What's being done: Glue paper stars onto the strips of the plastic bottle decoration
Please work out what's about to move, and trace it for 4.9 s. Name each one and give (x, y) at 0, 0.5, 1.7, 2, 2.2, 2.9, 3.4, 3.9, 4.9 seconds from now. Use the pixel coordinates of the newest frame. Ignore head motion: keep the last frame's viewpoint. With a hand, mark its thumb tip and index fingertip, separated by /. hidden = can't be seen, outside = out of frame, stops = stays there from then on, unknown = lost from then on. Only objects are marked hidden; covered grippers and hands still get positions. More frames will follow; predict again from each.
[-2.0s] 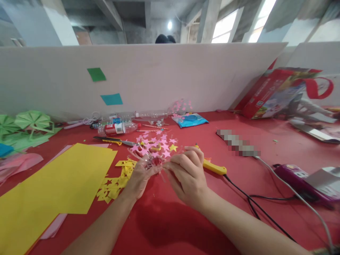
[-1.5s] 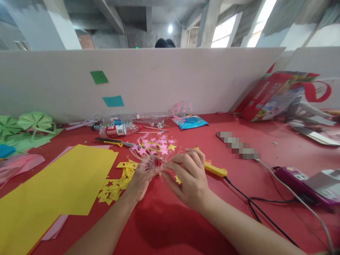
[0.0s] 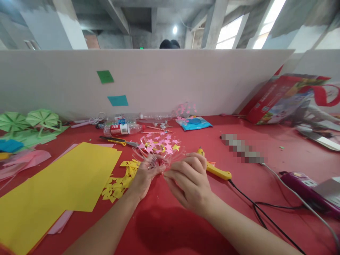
plastic bottle decoration with pink stars: (158, 152) (159, 153) (158, 151) (158, 153) (160, 154) (158, 153) (152, 147) (154, 149) (155, 149)
left hand: (167, 167)/(163, 160) (168, 169)/(164, 161) (167, 167)/(163, 159) (167, 168)/(164, 160) (167, 169)/(165, 160) (166, 166)/(163, 159) (161, 163)/(159, 156) (164, 164)/(161, 157) (165, 164)/(161, 160)
right hand: (169, 174)/(166, 178) (171, 173)/(166, 171) (174, 175)/(170, 173) (171, 173)/(167, 175) (173, 173)/(168, 176) (172, 174)/(170, 174) (177, 167)/(173, 163) (174, 169)/(169, 172) (175, 169)/(171, 165)

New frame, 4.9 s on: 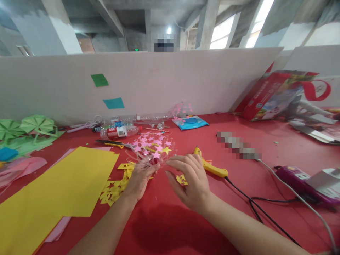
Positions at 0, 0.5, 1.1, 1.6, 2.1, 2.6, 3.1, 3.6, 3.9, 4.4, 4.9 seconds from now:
plastic bottle decoration with pink stars: (151, 151) (153, 151) (153, 152) (152, 150) (151, 151) (151, 151) (152, 160) (156, 156) (159, 152) (160, 157) (158, 155)
left hand: (162, 165)/(158, 161) (162, 166)/(159, 161) (162, 167)/(157, 164) (162, 165)/(159, 160) (161, 164)/(158, 159) (158, 165)/(153, 162) (146, 166)/(147, 161) unknown
right hand: (171, 170)/(166, 166) (169, 169)/(165, 168) (168, 169)/(162, 172) (169, 169)/(163, 165) (170, 168)/(167, 171) (167, 170)/(164, 168) (187, 146)/(187, 152) (182, 143)/(173, 145) (178, 143)/(171, 144) (176, 146)/(173, 150) (178, 146)/(173, 150)

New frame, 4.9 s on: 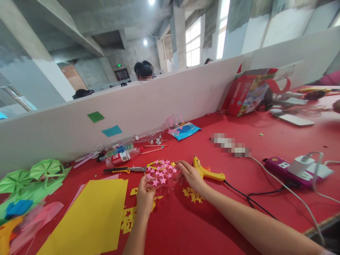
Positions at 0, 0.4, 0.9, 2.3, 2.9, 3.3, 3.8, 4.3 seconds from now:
yellow hot glue gun: (202, 171) (202, 171) (202, 171) (189, 153) (189, 158) (193, 156) stops
left hand: (153, 189)/(150, 175) (145, 184)/(146, 177) (147, 188)/(153, 176) (193, 209)/(197, 202) (197, 224)/(197, 200) (196, 216)/(195, 210) (195, 215)/(194, 219) (197, 218)/(195, 224)
right hand: (178, 164)/(175, 167) (179, 164)/(175, 164) (178, 164)/(176, 164) (190, 159)/(190, 155) (192, 164)/(189, 158) (194, 163)/(192, 157) (193, 164)/(191, 159) (194, 164)/(193, 160)

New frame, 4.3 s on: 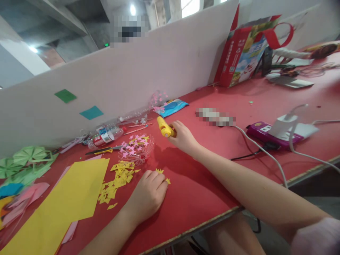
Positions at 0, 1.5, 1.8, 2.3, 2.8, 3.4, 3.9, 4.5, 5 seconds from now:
yellow hot glue gun: (165, 127) (148, 181) (147, 172) (149, 170) (150, 165) (136, 163) (136, 160) (131, 158) (140, 147)
left hand: (166, 185)/(164, 190) (154, 174)/(153, 180) (152, 169)/(151, 178) (154, 168)/(153, 174) (172, 187)/(174, 181) (165, 181)/(169, 182) (167, 184)/(170, 186) (164, 181)/(166, 184) (157, 175)/(159, 178)
right hand: (169, 136)/(169, 132) (150, 180)/(154, 177) (148, 179)/(154, 171) (149, 173)/(156, 171) (146, 174)/(147, 171) (153, 169)/(152, 158) (163, 155)/(160, 160) (151, 165)/(157, 154) (145, 161)/(141, 153)

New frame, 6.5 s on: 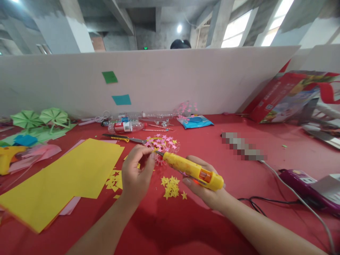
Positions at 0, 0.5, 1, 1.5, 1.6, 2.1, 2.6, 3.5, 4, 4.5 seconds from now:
yellow hot glue gun: (191, 171) (191, 170) (190, 170) (190, 171) (190, 171) (195, 143) (188, 157) stops
yellow paper star: (155, 150) (155, 150) (154, 151) (155, 150) (155, 150) (181, 174) (177, 171) (169, 156) (165, 166) (165, 169)
left hand: (153, 153)/(154, 156) (153, 153)/(155, 156) (153, 153)/(155, 157) (153, 153)/(154, 156) (153, 154)/(156, 155) (175, 174)/(176, 182) (175, 172)/(172, 178) (152, 161)/(155, 160) (161, 169)/(163, 162) (159, 170)/(164, 166)
right hand: (181, 177)/(192, 183) (180, 177)/(194, 183) (179, 177)/(192, 183) (180, 177)/(192, 183) (180, 177)/(193, 184) (197, 157)/(198, 154) (186, 164)/(184, 165) (179, 157)/(176, 161) (171, 169)/(169, 171) (171, 169)/(169, 174)

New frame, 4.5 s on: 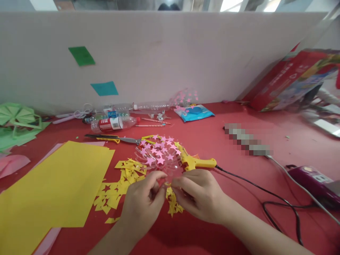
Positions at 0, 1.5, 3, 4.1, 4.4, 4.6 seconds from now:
yellow paper star: (168, 184) (169, 184) (164, 179) (163, 178) (162, 177) (161, 180)
left hand: (160, 184)/(166, 178) (164, 187)/(169, 186) (155, 184)/(157, 176) (161, 182)/(159, 167) (162, 182)/(160, 172) (160, 181)/(159, 175)
right hand: (177, 187)/(174, 194) (177, 184)/(174, 191) (182, 180)/(175, 180) (176, 187)/(169, 186) (172, 185)/(167, 181) (171, 182)/(165, 179)

